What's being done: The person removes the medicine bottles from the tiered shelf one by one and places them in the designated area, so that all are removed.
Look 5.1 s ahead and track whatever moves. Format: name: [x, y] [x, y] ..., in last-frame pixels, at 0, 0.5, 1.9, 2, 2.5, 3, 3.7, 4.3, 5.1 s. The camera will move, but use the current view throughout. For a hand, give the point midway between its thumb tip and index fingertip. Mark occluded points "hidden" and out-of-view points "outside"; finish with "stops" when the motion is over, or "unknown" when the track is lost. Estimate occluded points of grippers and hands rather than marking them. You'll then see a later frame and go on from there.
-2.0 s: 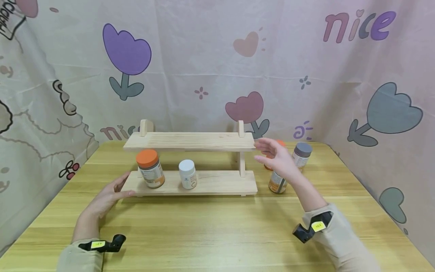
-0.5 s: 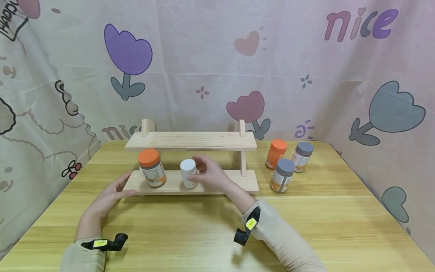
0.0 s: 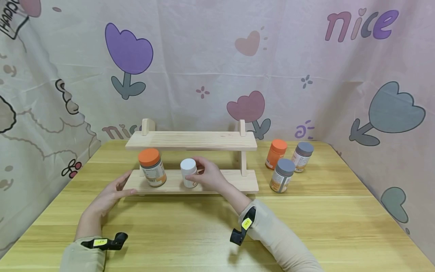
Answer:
small white medicine bottle: [190, 173] [191, 172] [241, 167] [246, 166] [272, 160] [296, 155] [314, 164] [314, 176] [312, 180]
right hand: [182, 169] [184, 169] [236, 164] [242, 163] [269, 155] [294, 150] [312, 160] [314, 173] [311, 176]

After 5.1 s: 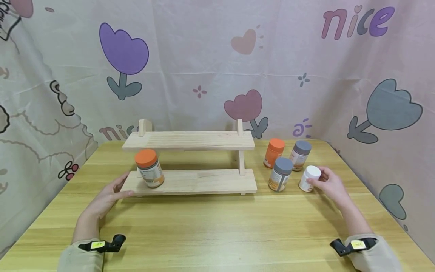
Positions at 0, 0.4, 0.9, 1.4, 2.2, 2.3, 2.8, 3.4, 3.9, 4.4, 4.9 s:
large orange-lidded jar with white label: [150, 168] [150, 168] [150, 168] [150, 168] [150, 168] [150, 168] [150, 168] [150, 168] [151, 169] [158, 171] [173, 174]
right hand: [309, 175] [310, 173] [312, 160] [282, 145] [199, 140] [189, 142] [151, 151] [138, 159] [138, 163] [144, 165] [161, 167]

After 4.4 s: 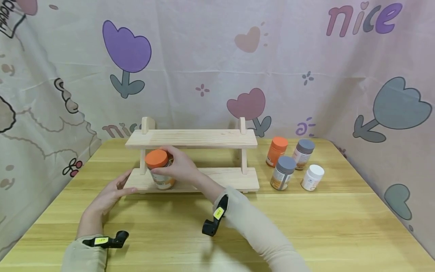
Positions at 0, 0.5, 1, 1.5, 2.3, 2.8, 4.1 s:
large orange-lidded jar with white label: [160, 169] [176, 172] [198, 170] [232, 165] [290, 146] [321, 147] [343, 173]
right hand: [147, 163] [164, 165] [189, 163] [225, 156] [290, 133] [324, 135] [349, 164]

